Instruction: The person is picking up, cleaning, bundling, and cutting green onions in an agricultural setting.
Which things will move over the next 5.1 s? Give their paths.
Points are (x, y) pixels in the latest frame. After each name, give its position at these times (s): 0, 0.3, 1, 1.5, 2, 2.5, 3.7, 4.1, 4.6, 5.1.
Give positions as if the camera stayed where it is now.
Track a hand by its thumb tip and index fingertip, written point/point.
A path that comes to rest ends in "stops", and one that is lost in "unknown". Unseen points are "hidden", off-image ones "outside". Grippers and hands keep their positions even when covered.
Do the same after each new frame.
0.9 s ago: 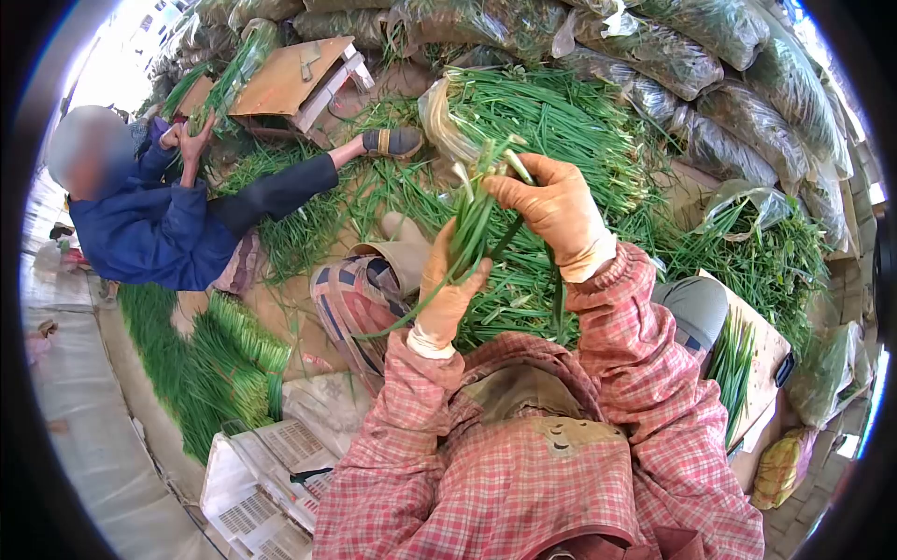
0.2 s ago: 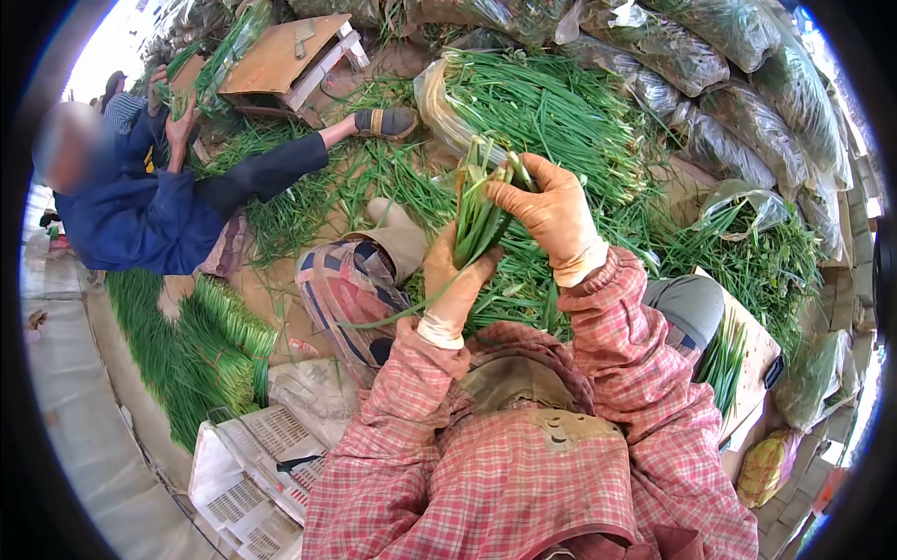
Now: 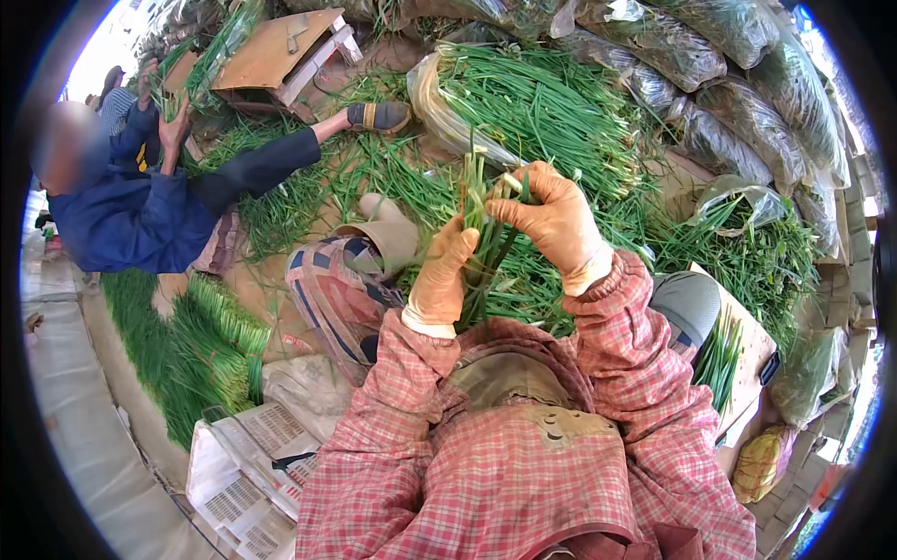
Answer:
bunch of green onions: (488, 224) (530, 246) (514, 225) (539, 225) (638, 190) (668, 185) (474, 161) (420, 168) (450, 144) (687, 404)
left hand: (477, 232)/(485, 208) (452, 208)/(459, 205) (486, 221)/(481, 205) (503, 221)/(500, 218) (440, 235)/(436, 221) (580, 280)/(597, 248) (503, 203)/(505, 178) (476, 194)/(465, 166) (485, 218)/(477, 183) (643, 401)/(661, 378)
right hand: (495, 209)/(497, 193) (582, 243)/(586, 227) (501, 183)/(498, 177) (527, 182)/(528, 178) (713, 128)/(698, 126) (736, 170)/(717, 160) (513, 247)/(524, 239) (597, 247)/(597, 247) (602, 288)/(598, 238) (683, 399)/(689, 361)

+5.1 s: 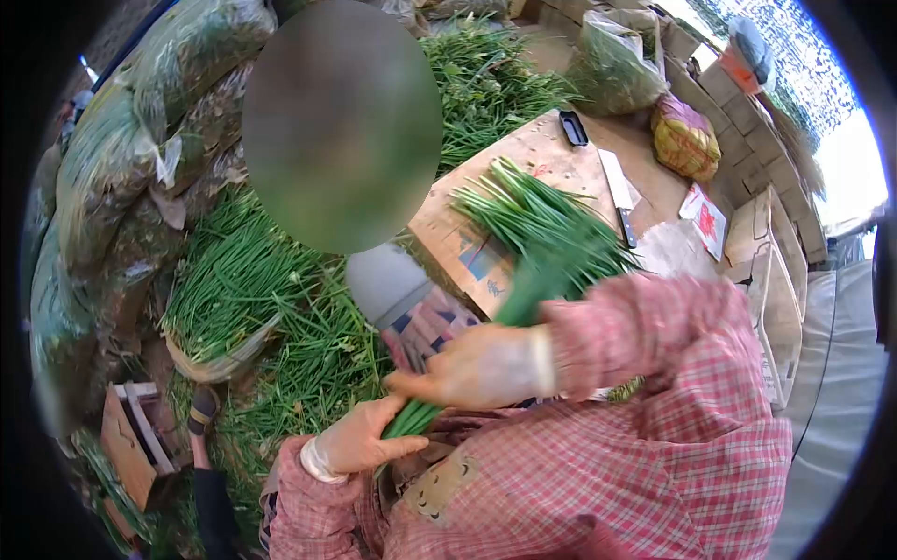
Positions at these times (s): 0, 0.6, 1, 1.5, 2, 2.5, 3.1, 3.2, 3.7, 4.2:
bunch of green onions: (455, 381) (519, 226) hidden hidden hidden hidden hidden hidden hidden hidden
bunch of untrimmed green onions: hidden hidden hidden hidden (230, 348) (241, 353) (226, 356) (234, 364) (239, 394) (245, 391)
left hand: (403, 445)/(410, 399) (307, 355)/(299, 343) (350, 413)/(344, 403) (220, 342)/(217, 345) (225, 382)/(227, 382) (228, 388)/(228, 389) (217, 356)/(214, 360) (224, 370)/(223, 370) (236, 391)/(236, 385) (238, 395)/(239, 395)
right hand: (434, 397)/(390, 380) (535, 228)/(542, 192) (321, 231)/(309, 220) (344, 363)/(337, 346) (248, 350)/(223, 330) (254, 356)/(244, 338) (257, 354)/(234, 337) (261, 360)/(235, 342) (218, 377)/(209, 374) (233, 358)/(226, 356)

